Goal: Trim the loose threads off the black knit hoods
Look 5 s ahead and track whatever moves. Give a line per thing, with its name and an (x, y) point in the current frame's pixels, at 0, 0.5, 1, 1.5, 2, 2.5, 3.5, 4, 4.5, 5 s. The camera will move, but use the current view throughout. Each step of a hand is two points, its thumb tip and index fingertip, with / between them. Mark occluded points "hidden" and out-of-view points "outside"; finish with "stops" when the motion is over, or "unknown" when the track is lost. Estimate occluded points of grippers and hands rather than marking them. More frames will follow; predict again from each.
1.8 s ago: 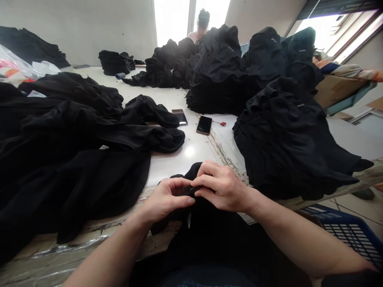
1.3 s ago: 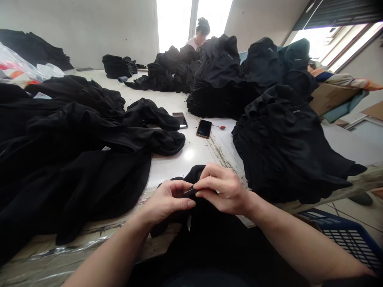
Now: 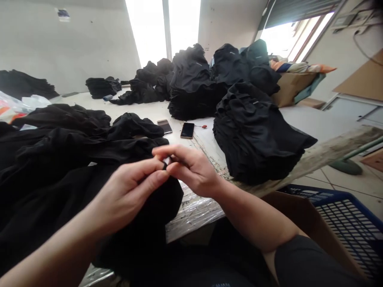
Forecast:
black knit hood: (153, 211) (169, 199) (168, 207) (170, 208) (153, 193) (174, 171) (170, 175) (170, 178) stops
red and black thread snips: (168, 161) (207, 164) (182, 185) (182, 183) (201, 160) (217, 163) (164, 192) (169, 198) (173, 205) (184, 206)
right hand: (168, 161)/(160, 154) (199, 168)/(202, 171) (183, 187)/(180, 180) (181, 187)/(177, 182) (198, 163)/(198, 166) (213, 165)/(211, 164) (164, 191)/(165, 191) unknown

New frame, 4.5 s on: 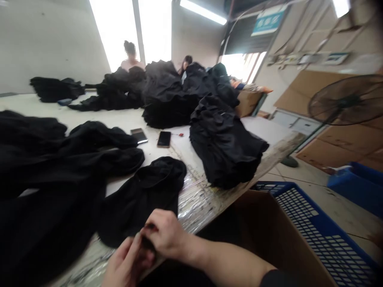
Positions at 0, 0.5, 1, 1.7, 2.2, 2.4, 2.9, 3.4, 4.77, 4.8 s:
black knit hood: (144, 199) (146, 198) (144, 198) (143, 202) (142, 204) (140, 205) (141, 204) (148, 241) (126, 203) (126, 203)
red and black thread snips: (148, 228) (161, 226) (155, 231) (161, 234) (147, 236) (148, 236) (156, 235) (173, 182) (152, 230) (152, 230)
left hand: (146, 239)/(145, 244) (139, 234)/(142, 240) (138, 235)/(142, 235) (124, 235)/(128, 242) (133, 237)/(136, 243) (133, 239)/(137, 245) (130, 233)/(142, 236) (95, 238)/(104, 232) (129, 237)/(137, 236) (129, 237)/(137, 236)
right hand: (142, 231)/(147, 234) (153, 236)/(149, 230) (148, 235)/(145, 237) (156, 240)/(151, 229) (147, 237)/(142, 236) (148, 236)/(143, 238) (151, 241)/(147, 241) (162, 196)/(161, 190) (151, 232)/(145, 232) (152, 231)/(145, 231)

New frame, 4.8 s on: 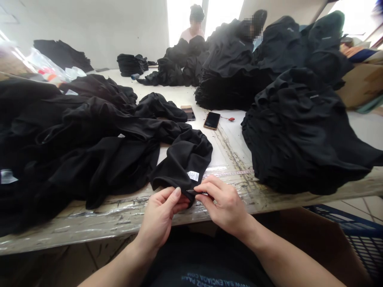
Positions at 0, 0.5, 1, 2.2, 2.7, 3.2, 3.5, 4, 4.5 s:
black knit hood: (183, 163) (184, 163) (183, 162) (184, 161) (186, 164) (188, 167) stops
red and black thread snips: (200, 192) (201, 195) (200, 193) (205, 193) (211, 187) (216, 186) stops
left hand: (184, 189)/(187, 192) (187, 192)/(188, 193) (188, 192)/(189, 194) (187, 187)/(188, 191) (199, 196)/(198, 183) (197, 180)/(194, 190) (196, 176)/(195, 187) (202, 188)/(204, 192) (199, 182)/(198, 191)
right hand: (200, 193)/(195, 191) (200, 196)/(195, 190) (197, 194)/(194, 192) (196, 198)/(197, 190) (200, 198)/(198, 193) (205, 196)/(203, 194) (207, 194)/(202, 190) stops

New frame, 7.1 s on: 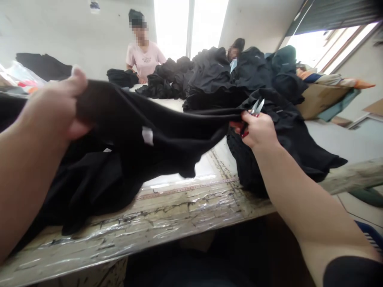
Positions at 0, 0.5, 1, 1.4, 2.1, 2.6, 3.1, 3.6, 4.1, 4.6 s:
black knit hood: (156, 132) (181, 172) (162, 138) (182, 172) (184, 179) (185, 178) (186, 178) (187, 179) (185, 177) (189, 183)
red and black thread snips: (253, 116) (224, 173) (252, 125) (204, 187) (195, 239) (205, 220) (205, 215) (201, 210) (203, 216) (211, 220)
right hand: (244, 103)/(244, 114) (219, 172)/(220, 169) (239, 127)/(239, 126) (197, 188)/(195, 189) (198, 228)/(193, 232) (194, 222)/(197, 215) (198, 219)/(198, 207) (198, 209)/(196, 209) (193, 222)/(194, 209) (205, 221)/(203, 217)

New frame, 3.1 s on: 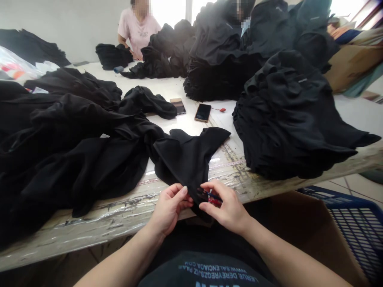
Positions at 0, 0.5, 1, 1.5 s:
left hand: (190, 187)/(188, 194) (195, 190)/(193, 198) (203, 197)/(203, 205) (168, 164)/(168, 166)
right hand: (202, 201)/(202, 190) (203, 193)/(200, 193) (197, 204)/(198, 192) (209, 203)/(207, 200)

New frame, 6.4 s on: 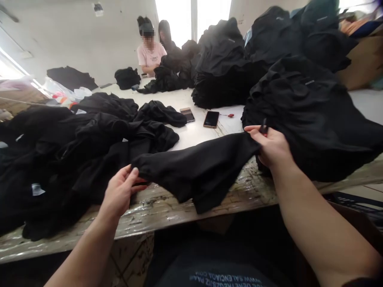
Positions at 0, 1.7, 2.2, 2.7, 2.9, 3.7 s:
black knit hood: (197, 169) (186, 177) (194, 160) (183, 158) (192, 170) (196, 171)
red and black thread snips: (263, 129) (268, 162) (329, 140) (262, 176) (247, 191) (256, 187)
right hand: (253, 133)/(249, 132) (243, 170)/(261, 173) (267, 154)/(269, 140) (238, 180)/(237, 179) (235, 193)/(235, 193) (249, 187)/(241, 186)

